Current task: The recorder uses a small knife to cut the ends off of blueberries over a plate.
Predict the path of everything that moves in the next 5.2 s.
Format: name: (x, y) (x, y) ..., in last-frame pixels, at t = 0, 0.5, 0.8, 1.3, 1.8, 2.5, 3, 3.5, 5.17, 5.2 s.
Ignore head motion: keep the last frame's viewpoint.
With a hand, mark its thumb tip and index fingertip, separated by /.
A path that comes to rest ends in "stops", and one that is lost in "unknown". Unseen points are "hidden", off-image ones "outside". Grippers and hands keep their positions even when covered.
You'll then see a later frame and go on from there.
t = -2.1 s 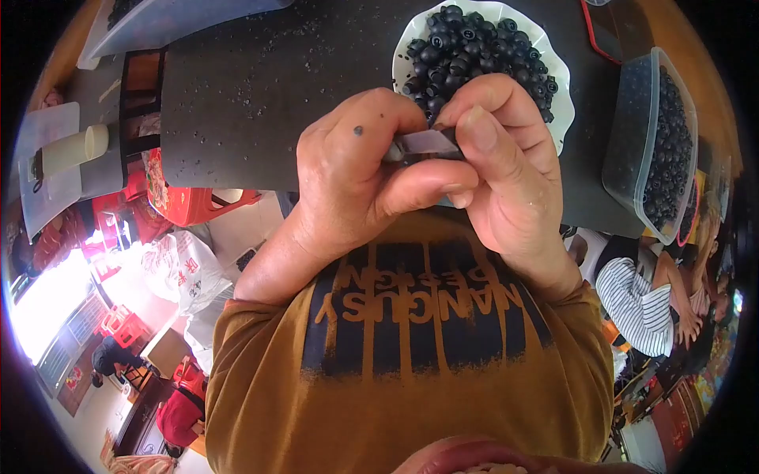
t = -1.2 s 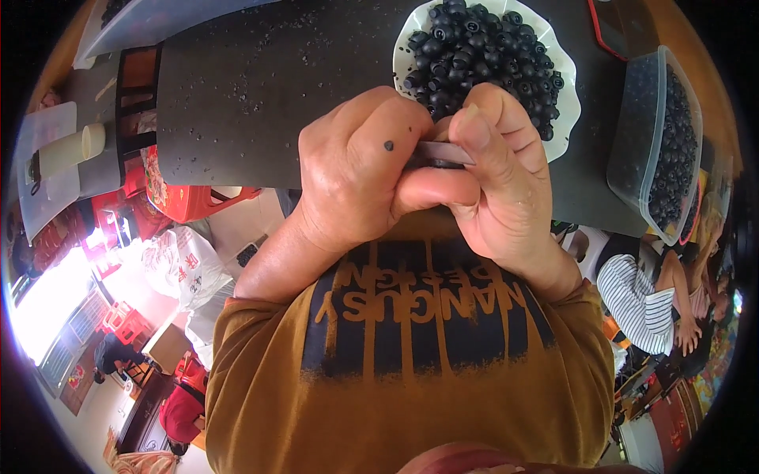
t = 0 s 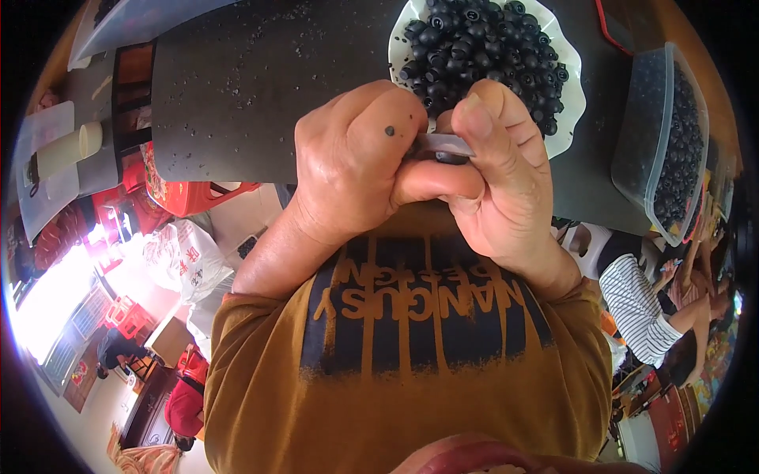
small knife: (434, 143) (457, 160) (384, 165) (407, 150) (382, 153) (383, 145) (435, 121) (416, 130) (441, 187) (442, 188)
dark blueberry: (451, 155) (467, 143) (667, 183) hidden hidden hidden hidden hidden hidden hidden
dark blueberry: hidden hidden hidden hidden hidden (506, 31) (473, 107) (457, 117) (433, 173) (435, 173)
left hand: (473, 198)/(411, 127) (484, 196)/(427, 136) (447, 213)/(375, 152) (470, 190)/(396, 140) (442, 177)/(372, 148) (428, 162)/(365, 141) (484, 171)/(423, 121) (467, 204)/(407, 140) (474, 214)/(401, 158) (474, 217)/(401, 159)
right hand: (475, 113)/(473, 143) (494, 113)/(495, 144) (687, 196)/(684, 200) (708, 222)/(704, 219) (525, 43)/(523, 24) (514, 43)/(512, 27) (515, 108)/(446, 72) (494, 99)/(445, 87) (463, 135)/(463, 163) (461, 137)/(461, 165)

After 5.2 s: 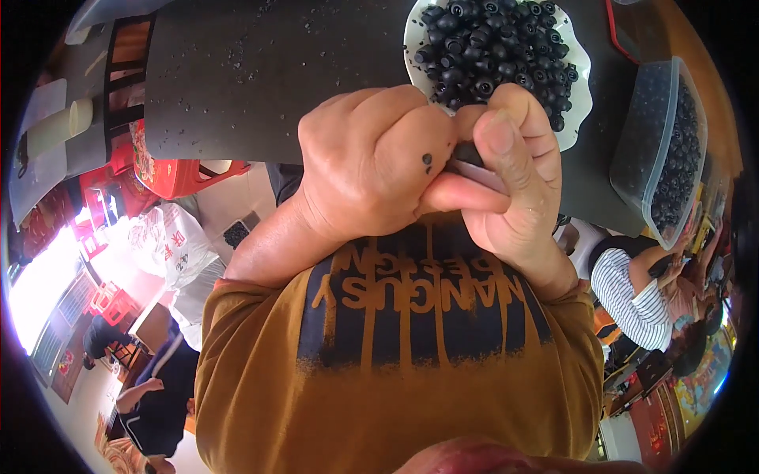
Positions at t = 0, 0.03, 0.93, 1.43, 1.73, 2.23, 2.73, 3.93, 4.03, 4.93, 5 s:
small knife: (465, 171) (466, 171) (387, 120) (409, 100) (426, 115) (389, 79) (404, 99) (506, 113) (499, 118) (497, 125) (495, 125)
white scalloped plate of blueberries: (497, 64) (497, 64) (497, 64) (497, 64) (501, 69) (489, 42) stops
dark blueberry: hidden hidden hidden hidden hidden hidden (521, 33) (556, 127) (550, 132) (528, 141) (526, 140)
left hand: (495, 200)/(427, 138) (496, 203)/(427, 140) (458, 134)/(379, 114) (433, 114)/(387, 112) (448, 140)/(408, 126) (419, 101)/(389, 67) (425, 117)/(396, 93) (548, 179)/(490, 116) (540, 182)/(483, 122) (542, 188)/(477, 117) (537, 189)/(475, 117)
right hand: (502, 120)/(495, 147) (501, 122)/(494, 149) (689, 218)/(681, 221) (574, 119)/(587, 117) (564, 128)/(574, 128) (585, 74)/(588, 68) (530, 45)/(535, 31) (597, 131)/(540, 98) (588, 134)/(536, 100) (564, 137)/(524, 122) (563, 137)/(526, 123)

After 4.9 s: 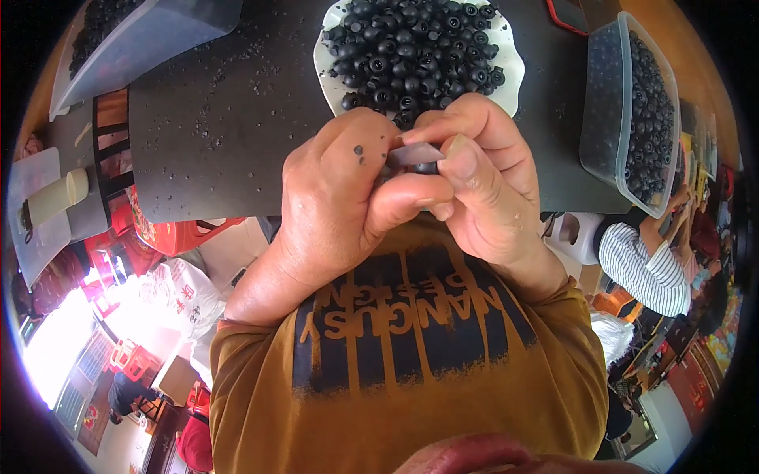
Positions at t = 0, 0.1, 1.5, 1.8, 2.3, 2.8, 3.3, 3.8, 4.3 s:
small knife: (404, 155) (404, 155) (383, 160) (401, 167) (388, 175) (377, 164) (373, 137) (374, 146) (370, 145)
dark blueberry: hidden hidden hidden hidden hidden (521, 7) (424, 130) (397, 154) (390, 156)
left hand: (456, 205)/(392, 150) (454, 206)/(390, 151) (411, 173)/(365, 169) (424, 186)/(388, 171) (401, 193)/(368, 188) (393, 178)/(361, 176) (428, 194)/(383, 153) (424, 197)/(373, 150) (422, 199)/(362, 146)
right hand: (461, 150)/(421, 148) (461, 150)/(424, 148) (692, 177)/(691, 173) (684, 147)/(681, 132) (501, 25)/(486, 2) (525, 19)/(523, 5) (456, 116)/(397, 104) (427, 135)/(378, 121) (421, 139)/(391, 135)

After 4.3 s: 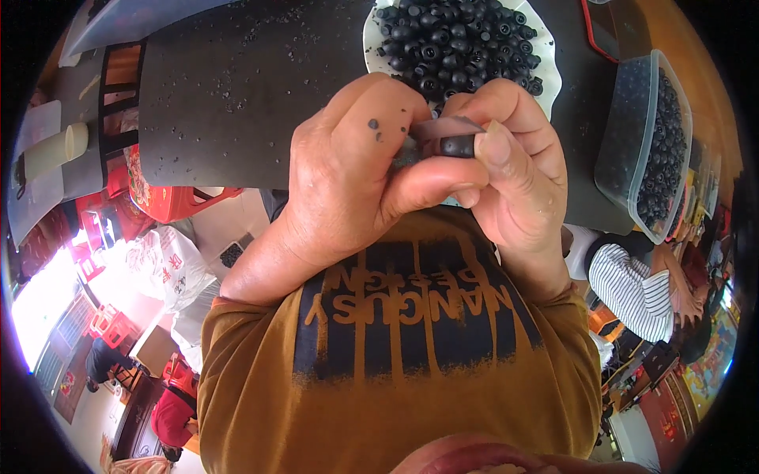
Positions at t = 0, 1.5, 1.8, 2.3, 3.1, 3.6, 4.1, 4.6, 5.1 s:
small knife: (429, 130) (438, 145) (445, 166) (433, 140) (435, 168) (453, 195) (451, 193) (435, 153) (445, 149)
dark blueberry: (459, 146) (447, 158) (448, 153) (471, 160) hidden hidden hidden hidden hidden
dark blueberry: hidden hidden hidden hidden hidden hidden (518, 25) (566, 107) (476, 168)
left hand: (477, 193)/(418, 130) (473, 195)/(415, 124) (476, 212)/(414, 142) (478, 218)/(412, 148) (474, 194)/(418, 172) (469, 220)/(429, 196) (466, 214)/(427, 195) (476, 199)/(435, 167) (492, 218)/(437, 157)
right hand: (497, 136)/(459, 125) (484, 132)/(458, 147) (487, 138)/(454, 146) (506, 131)/(472, 142) (717, 156)/(719, 152) (566, 66)/(570, 51) (533, 34)/(528, 18) (593, 121)/(574, 78) (516, 170)/(486, 130)

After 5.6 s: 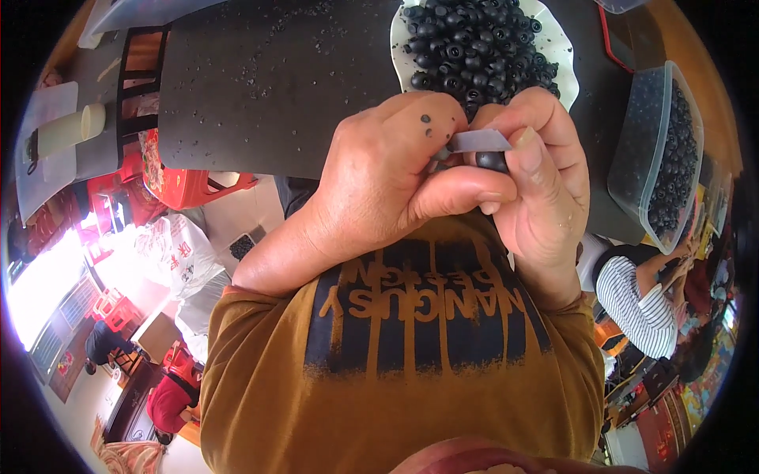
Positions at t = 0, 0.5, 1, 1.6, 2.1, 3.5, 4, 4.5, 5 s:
small knife: (467, 142) (471, 163) (457, 162) (465, 163) (444, 179) (454, 191) (438, 111) (381, 102) (389, 112)
dark blueberry: (492, 160) (489, 181) (487, 180) (483, 164) hidden hidden hidden hidden hidden
dark blueberry: hidden hidden hidden hidden hidden (561, 36) (507, 153) (457, 138) (465, 124)
left hand: (507, 218)/(452, 149) (497, 216)/(442, 155) (488, 214)/(432, 157) (492, 205)/(432, 159) (491, 223)/(423, 174) (477, 228)/(432, 190) (503, 150)/(476, 134) (435, 97)/(441, 102) (428, 116)/(438, 107)
right hand: (529, 141)/(497, 132) (519, 154)/(496, 154) (516, 154)/(489, 159) (518, 138)/(492, 150) (724, 167)/(719, 163) (564, 48)/(559, 30) (537, 163)/(503, 123) (481, 161)/(461, 110) (491, 132)/(449, 92)

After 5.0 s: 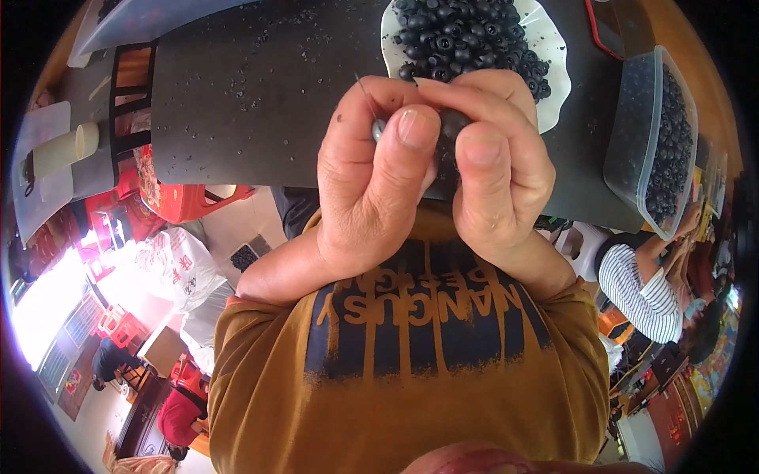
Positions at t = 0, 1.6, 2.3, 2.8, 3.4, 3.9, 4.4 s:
small knife: (375, 118) (446, 142) (457, 145) (444, 156) (413, 166) (421, 165) (427, 164)
dark blueberry: (452, 126) (477, 154) (474, 157) (483, 143) hidden hidden hidden
left hand: (414, 120)/(425, 109) (493, 199)/(431, 140) (495, 197)/(434, 147) (483, 207)/(415, 160) (411, 163)/(409, 186) (433, 180)/(426, 200) (427, 184)/(417, 205)
right hand: (479, 133)/(435, 94) (505, 144)/(478, 118) (508, 148)/(484, 140) (511, 131)/(485, 132) unknown

